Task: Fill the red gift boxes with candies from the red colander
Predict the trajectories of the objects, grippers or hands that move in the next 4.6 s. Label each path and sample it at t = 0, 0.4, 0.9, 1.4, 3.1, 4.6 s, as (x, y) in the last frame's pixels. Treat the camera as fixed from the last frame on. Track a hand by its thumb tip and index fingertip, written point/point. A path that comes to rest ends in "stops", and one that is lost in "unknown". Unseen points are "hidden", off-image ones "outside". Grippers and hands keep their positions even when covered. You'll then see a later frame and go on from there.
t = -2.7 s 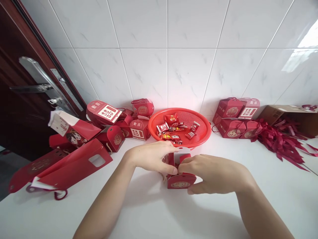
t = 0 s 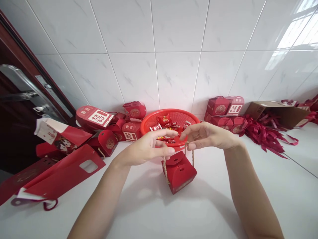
red gift box with gold rope handles: (179, 173) (183, 165) (202, 153) (247, 135) hidden (249, 134)
red gift box with red cord handles: (135, 110) (135, 110) (135, 110) (135, 110) (135, 110) (144, 110)
left hand: (176, 151)/(179, 135) (183, 147)/(187, 126) (178, 135)/(178, 130) (177, 140)/(178, 140) (176, 142)/(178, 142) (141, 102)/(138, 104)
right hand: (189, 149)/(182, 142) (179, 147)/(183, 150) (210, 120)/(214, 127) (251, 118)/(254, 121) unknown

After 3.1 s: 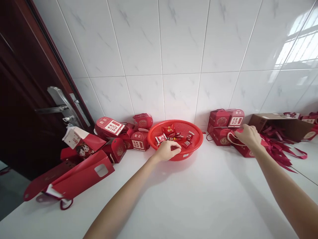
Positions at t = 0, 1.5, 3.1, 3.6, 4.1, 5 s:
red gift box with red cord handles: (143, 121) (152, 121) (176, 176) (175, 180) (169, 182) (168, 175)
left hand: (179, 150)/(181, 150) (150, 114)/(147, 116) (161, 169)/(177, 156) (161, 176)/(167, 171) (161, 178)/(165, 176) (165, 163)/(166, 157)

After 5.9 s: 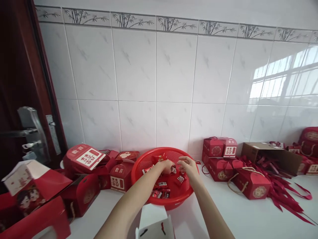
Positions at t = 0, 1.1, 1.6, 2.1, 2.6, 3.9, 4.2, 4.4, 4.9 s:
handful of small red wrapped candies: (181, 179) (182, 156) (188, 155) (184, 159) (183, 158) (184, 160) (186, 159) (187, 160) (177, 172)
red and white candy packet: hidden hidden hidden hidden (176, 173) (176, 174) (177, 171) (175, 159) (157, 170)
right hand: (179, 160)/(179, 159) (182, 154)/(185, 155) (186, 153)/(188, 156) (183, 155)/(180, 153) (183, 155)/(181, 154) (182, 158)/(182, 156) (183, 156)/(184, 155) (184, 154)/(185, 153) (171, 171)/(170, 165)

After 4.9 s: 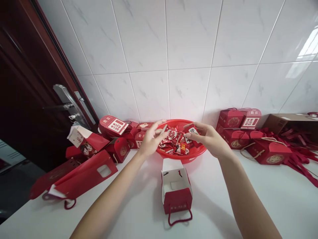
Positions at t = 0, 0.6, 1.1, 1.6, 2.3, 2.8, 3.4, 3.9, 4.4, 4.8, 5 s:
red gift box with red cord handles: (176, 189) (176, 189) (176, 189) (178, 196) (177, 191) (176, 191) (181, 194) (181, 196) (181, 196) (177, 191) (176, 192)
handful of small red wrapped candies: (192, 133) (171, 165) (172, 195) (172, 195) (172, 195) hidden hidden hidden hidden hidden hidden
red and white candy packet: (171, 135) (163, 146) (169, 149) (173, 168) (180, 187) (176, 189) (178, 181) hidden hidden hidden hidden
left hand: (171, 132)/(167, 121) (163, 142)/(162, 130) (168, 144)/(165, 134) (164, 182)/(165, 183) (159, 184)/(176, 174) (159, 183)/(174, 172) (162, 185)/(172, 187) (171, 189)/(177, 179) (179, 195)/(185, 183) (176, 189)/(178, 176) (176, 189)/(178, 176)
right hand: (185, 135)/(184, 131) (174, 166)/(171, 166) (171, 151)/(180, 146) (179, 168)/(175, 164) (189, 176)/(178, 180) (183, 198)/(175, 191) (191, 186)/(196, 181) (181, 180)/(179, 175) (190, 178)/(191, 180) (198, 190)/(198, 197) (200, 204)/(192, 201)

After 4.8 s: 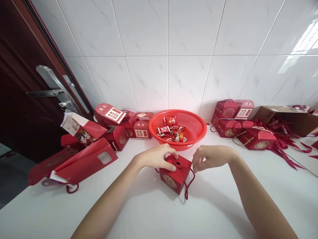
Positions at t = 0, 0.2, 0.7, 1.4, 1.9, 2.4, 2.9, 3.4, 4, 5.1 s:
red gift box with red cord handles: (175, 173) (175, 174) (175, 176) (174, 174) (181, 166) (195, 175) (244, 111) (237, 113) (233, 109) (233, 115)
left hand: (176, 171)/(176, 161) (176, 171)/(176, 161) (178, 156)/(181, 138) (171, 148)/(173, 136) (179, 148)/(183, 133) (195, 167)/(198, 133) (168, 133)/(169, 134) (169, 136)/(168, 144) stops
right hand: (195, 171)/(195, 177) (197, 182)/(189, 181) (196, 151)/(190, 149) (194, 182)/(191, 182) (188, 150)/(185, 142) (190, 144)/(192, 142) (244, 87)/(247, 83) (244, 95)/(243, 92) (247, 88)/(246, 86) (224, 114)/(224, 110)

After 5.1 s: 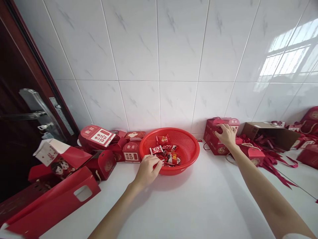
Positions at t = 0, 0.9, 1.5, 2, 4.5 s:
red gift box with red cord handles: (224, 133) (223, 133) (222, 134) (221, 133) (233, 139)
tall red gift box with clear window: (55, 201) (55, 201) (55, 201) (55, 201) (98, 197)
left hand: (161, 161)/(160, 170) (161, 160)/(159, 171) (161, 160)/(159, 171) (161, 160)/(157, 172) (91, 220)/outside
right hand: (216, 131)/(215, 128) (217, 130)/(217, 126) (217, 129)/(217, 127) (218, 125)/(224, 124) (176, 170)/(180, 173)

